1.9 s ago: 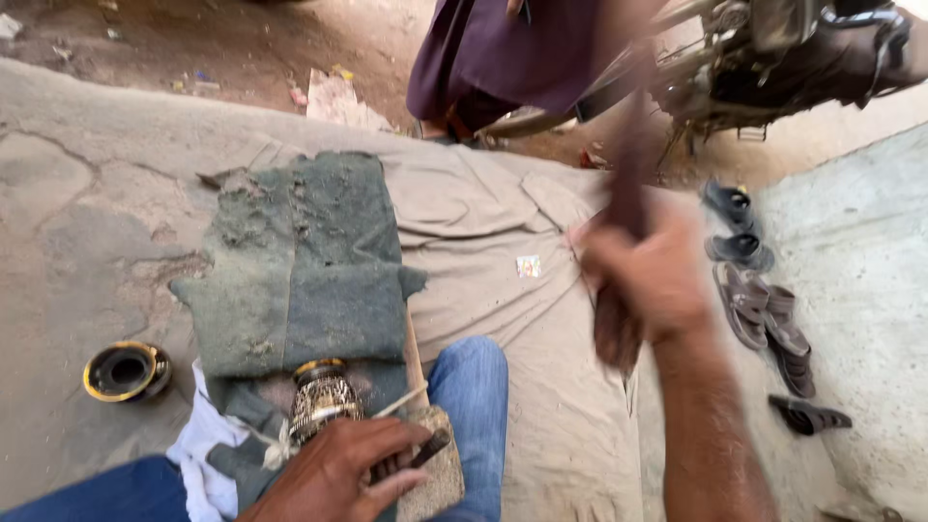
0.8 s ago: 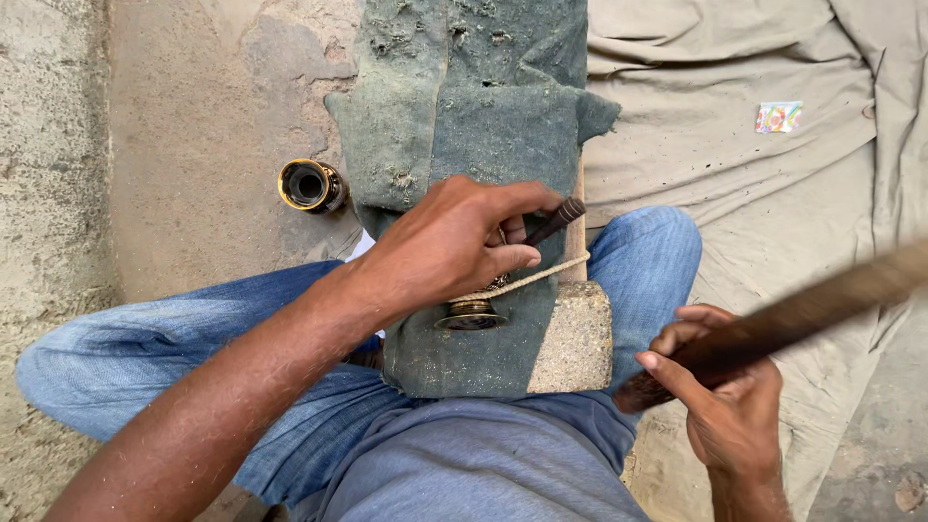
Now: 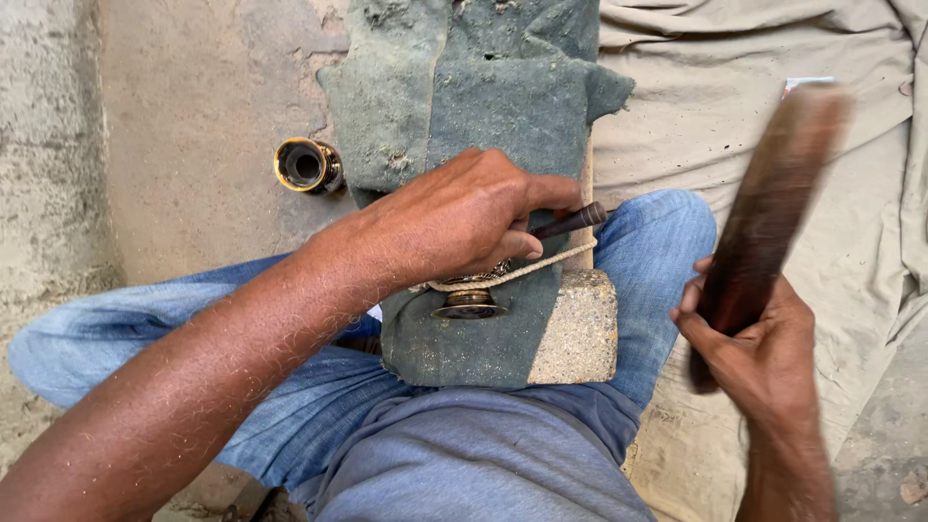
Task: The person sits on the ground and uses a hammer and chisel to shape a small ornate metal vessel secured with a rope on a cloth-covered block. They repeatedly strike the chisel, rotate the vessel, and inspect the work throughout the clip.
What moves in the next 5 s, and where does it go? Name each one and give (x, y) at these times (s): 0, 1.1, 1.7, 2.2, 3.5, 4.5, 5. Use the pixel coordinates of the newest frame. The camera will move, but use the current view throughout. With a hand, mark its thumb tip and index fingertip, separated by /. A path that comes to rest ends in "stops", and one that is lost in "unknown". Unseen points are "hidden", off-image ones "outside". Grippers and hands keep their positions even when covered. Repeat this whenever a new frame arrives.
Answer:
dark wooden mallet stick: (761, 232) (718, 241) outside (704, 251) (743, 258) (747, 301) hidden
dark metal chisel: (563, 225) (498, 238) (477, 245) (481, 225) (397, 270) (229, 326) (262, 378)
left hand: (541, 261)/(582, 206) (478, 286)/(500, 220) (452, 296)/(493, 228) (449, 279)/(480, 204) (378, 308)/(397, 243) (262, 340)/(260, 322) (321, 383)/(300, 369)
right hand: (684, 312)/(694, 285) (686, 315)/(703, 273) (806, 350)/outside (661, 358)/(683, 341) (643, 329)/(677, 296) (670, 346)/(699, 329) (426, 440)/(436, 411)

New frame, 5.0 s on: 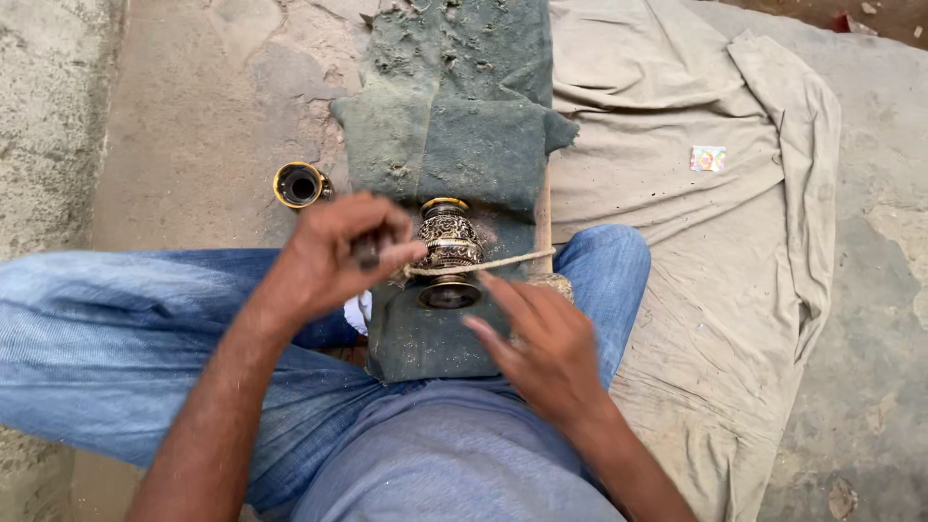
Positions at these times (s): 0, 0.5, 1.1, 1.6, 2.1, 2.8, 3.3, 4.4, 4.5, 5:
dark metal chisel: (370, 249) (430, 255) (453, 269) (440, 263) (446, 259) (448, 244) hidden (450, 323) (458, 326) (492, 329)
engraved black and gold vase: (448, 251) (512, 242) outside outside outside outside (345, 249) outside outside hidden
knotted pale rope: (478, 267) (479, 254) (460, 232) stops
left hand: (415, 258)/(400, 244) (435, 277)/(445, 244) (451, 281)/(466, 236) (457, 269)/(451, 247) (462, 267)/(457, 245) (469, 250)/(468, 223) (304, 259)/(295, 204) outside outside unknown
right hand: (486, 329)/(499, 294) (523, 237)/(512, 214) outside outside outside outside (324, 248)/(303, 187) (421, 322)/(421, 299) (425, 324)/(427, 299) (463, 327)/(461, 305)

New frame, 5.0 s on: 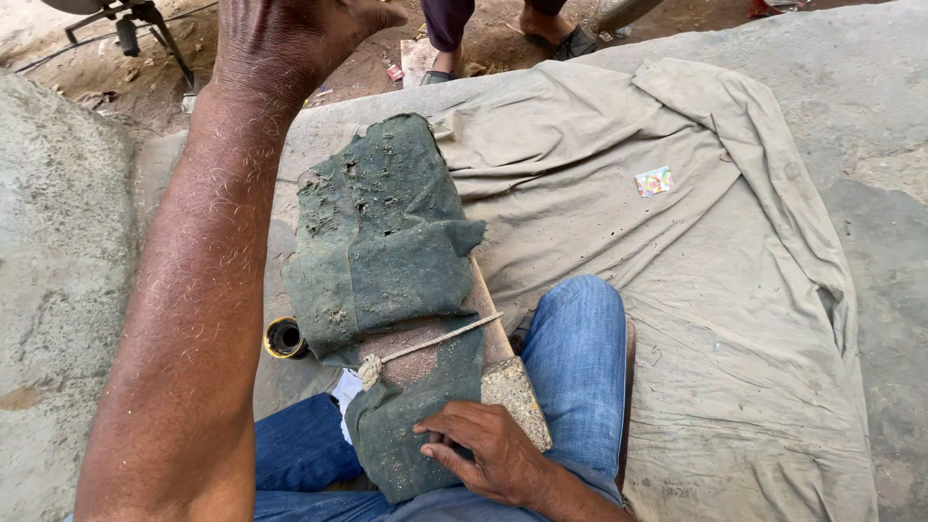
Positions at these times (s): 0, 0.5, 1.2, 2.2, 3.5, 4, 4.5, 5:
dark metal chisel: (455, 448) (461, 448) hidden hidden (393, 377) (369, 381) (379, 421) (352, 390)
engraved black and gold vase: (286, 338) (286, 338) (293, 334) (220, 350) (398, 391) (375, 389) (359, 397) (359, 397)
knotted pale rope: (431, 342) (431, 342) (431, 342) (431, 342) (431, 342) (425, 352) (424, 372) (417, 383)
right hand: (425, 455)/(419, 432) (434, 445)/(428, 425) (515, 428)/(516, 411) (462, 491)/(462, 471) (452, 416)/(433, 402) (444, 430)/(410, 401) (476, 403)/(454, 388) (620, 390)/(631, 377)

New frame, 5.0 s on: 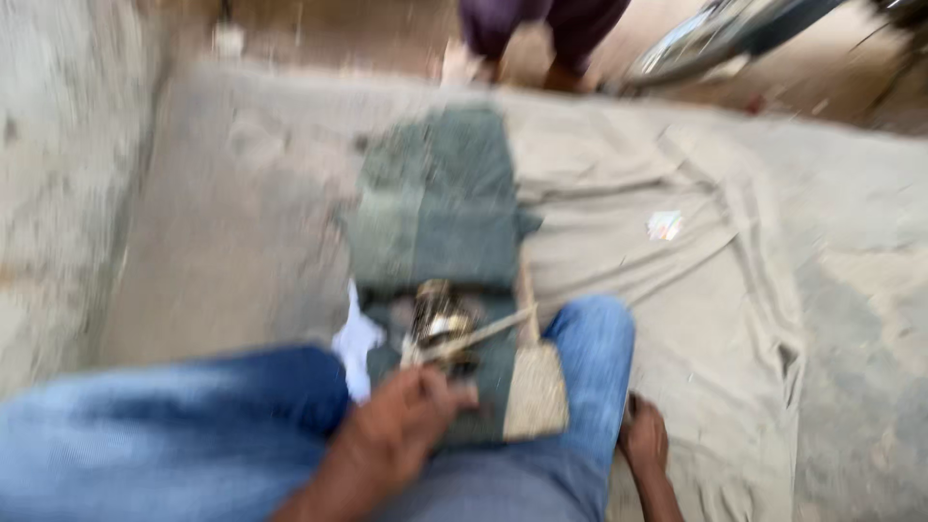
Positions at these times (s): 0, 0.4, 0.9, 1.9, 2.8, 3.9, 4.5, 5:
dark wooden mallet stick: hidden (636, 367) (662, 319) (581, 300) (694, 348) (687, 335) (522, 277) (663, 254)
dark metal chisel: (424, 328) (421, 289) (468, 290) (475, 303) (446, 301) (423, 298) (425, 301) (404, 304)
left hand: (445, 423)/(466, 408) (437, 311)/(435, 293) (472, 320)/(468, 283) (474, 327)/(470, 284) (456, 326)/(441, 291) (439, 327)/(423, 289) (438, 325)/(417, 287) (421, 323)/(397, 289)
right hand: (620, 394)/(630, 385) (626, 385)/(620, 388) (618, 388)/(633, 358) (616, 349)/(613, 284) (640, 359)/(659, 327) (642, 349)/(665, 322) (605, 323)/(565, 251) (628, 315)/(650, 284)

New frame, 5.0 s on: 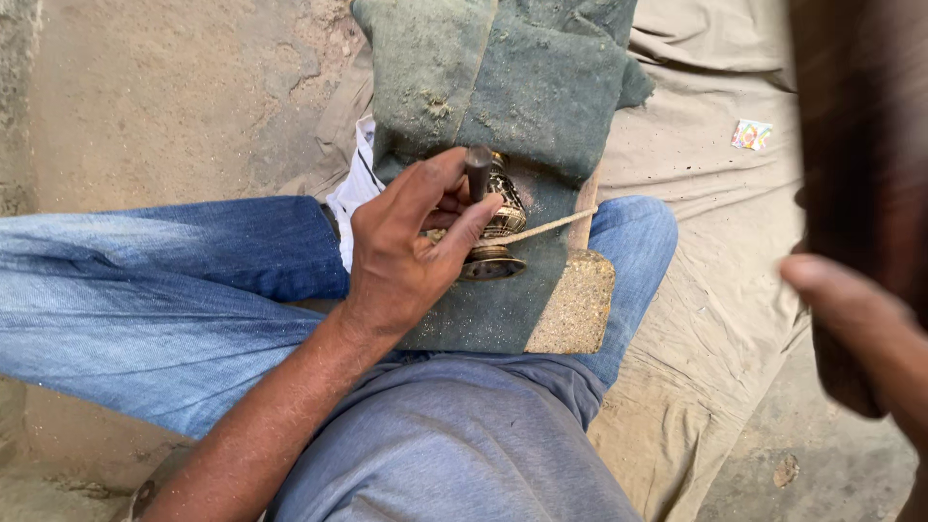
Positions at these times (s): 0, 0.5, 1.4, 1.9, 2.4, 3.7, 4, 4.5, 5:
dark wooden mallet stick: (863, 188) (647, 153) (699, 176) (621, 347) (624, 337) (623, 283) stops
dark metal chisel: (477, 177) (478, 172) (483, 196) (487, 268) (530, 300) (504, 335) (492, 355) (506, 379) (486, 341)
engraved black and gold vase: hidden hidden hidden outside outside outside outside outside (587, 304)
left hand: (494, 207)/(474, 154) (491, 207)/(472, 155) (488, 218)/(475, 172) (462, 286)/(472, 250) (486, 292)/(481, 282) (466, 322)/(503, 297) (461, 334)/(502, 313) (487, 353)/(517, 337) (566, 359)/(650, 238)
right hand: (767, 257)/(795, 220) (762, 244)/(746, 108) (752, 301)/(800, 207) (593, 352)/(613, 321) (591, 343)/(601, 326) (668, 299)/(702, 266) outside outside (640, 354)/(595, 248)

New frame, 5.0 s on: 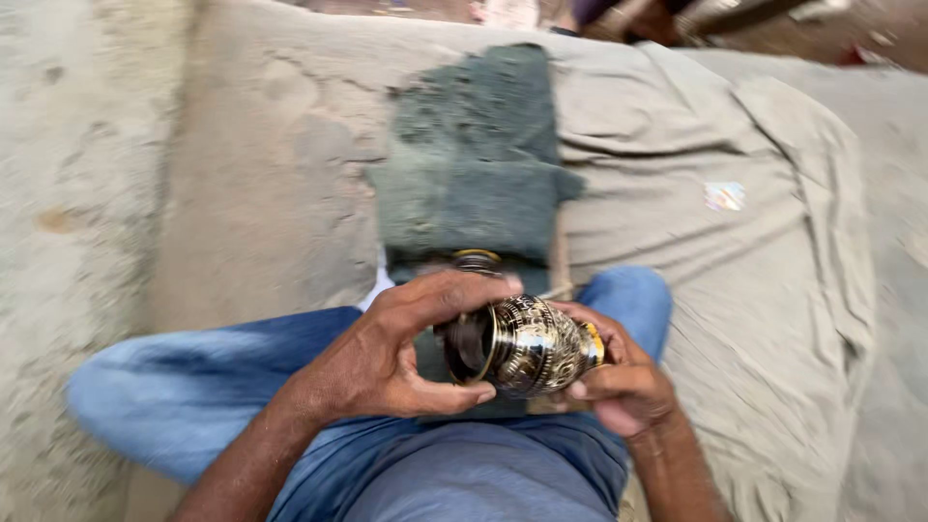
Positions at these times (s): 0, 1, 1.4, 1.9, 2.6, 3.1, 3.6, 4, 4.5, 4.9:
dark metal chisel: (474, 404) (414, 322) (394, 271) hidden hidden (424, 323) (390, 268) (409, 341) (411, 324) (407, 327)
engraved black and gold vase: (525, 348) (249, 285) (249, 285) (280, 284) (350, 274) (473, 315) (487, 323) (479, 305) stops
engraved black and gold vase: (477, 265) (473, 298) (485, 339) (633, 203) (613, 232) stops
knotted pale rope: (487, 313) (484, 312) (467, 256) (461, 273) (461, 273) (461, 273) (479, 266) (484, 326) stops
left hand: (479, 382)/(502, 278) (406, 328)/(414, 293) (404, 278)/(409, 253) (285, 305)/(269, 248) (320, 309)/(301, 250) (422, 338)/(441, 303) (409, 282)/(415, 260) (398, 346)/(412, 327) (404, 345)/(409, 316) (435, 345)/(434, 323)
right hand: (577, 386)/(534, 303) (488, 331)/(474, 315) (530, 368)/(509, 356) (641, 184)/(649, 168) (427, 391)/(431, 340) (507, 359)/(500, 344) (519, 387)/(499, 362) (516, 361)/(498, 326) (599, 290)/(596, 272) (554, 295)/(553, 286)

